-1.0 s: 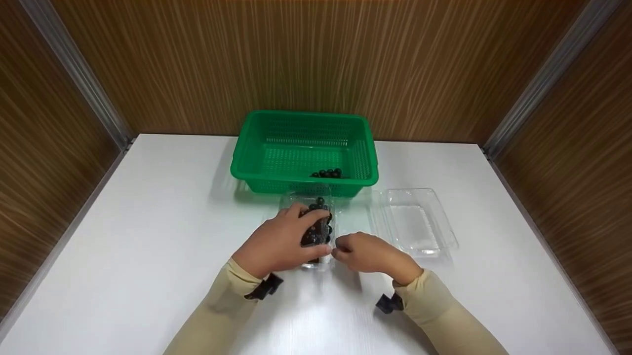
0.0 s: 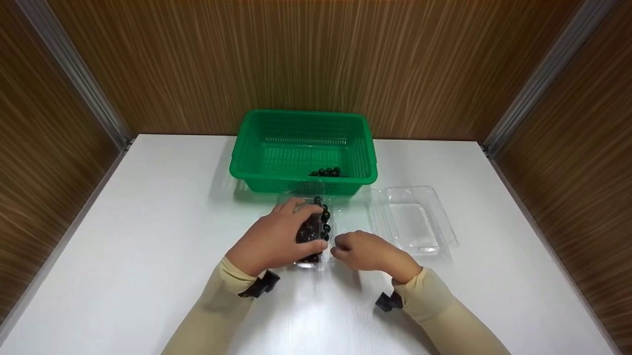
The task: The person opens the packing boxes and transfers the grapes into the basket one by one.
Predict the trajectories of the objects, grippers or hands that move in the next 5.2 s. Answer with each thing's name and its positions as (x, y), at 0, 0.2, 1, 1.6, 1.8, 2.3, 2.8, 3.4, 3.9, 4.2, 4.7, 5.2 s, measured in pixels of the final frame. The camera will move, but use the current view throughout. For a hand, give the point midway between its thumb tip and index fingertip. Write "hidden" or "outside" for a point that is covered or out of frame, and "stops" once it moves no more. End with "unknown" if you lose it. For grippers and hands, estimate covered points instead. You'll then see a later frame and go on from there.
clear plastic clamshell box: (306, 229) (306, 228) (305, 228) (304, 229) (302, 228) (300, 229) (295, 229) (288, 229) (283, 229) (279, 229) stops
left hand: (331, 223) (329, 223) (323, 218) (317, 215) (313, 214) (303, 206) (287, 202) (264, 199) (247, 198) (239, 203) (248, 203) (279, 212)

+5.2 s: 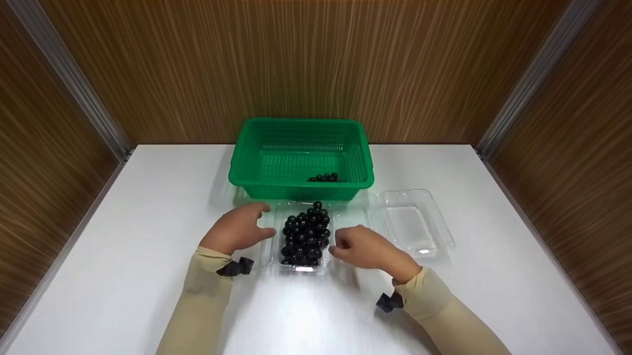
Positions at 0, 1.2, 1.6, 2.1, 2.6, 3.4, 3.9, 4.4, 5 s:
left hand: (278, 217) (282, 234) (283, 229) (284, 228) (284, 230) (283, 233) (282, 241) stops
right hand: (343, 248) (313, 238) (313, 241) (316, 236) (314, 228) (314, 217) (315, 219) (315, 214) (313, 207)

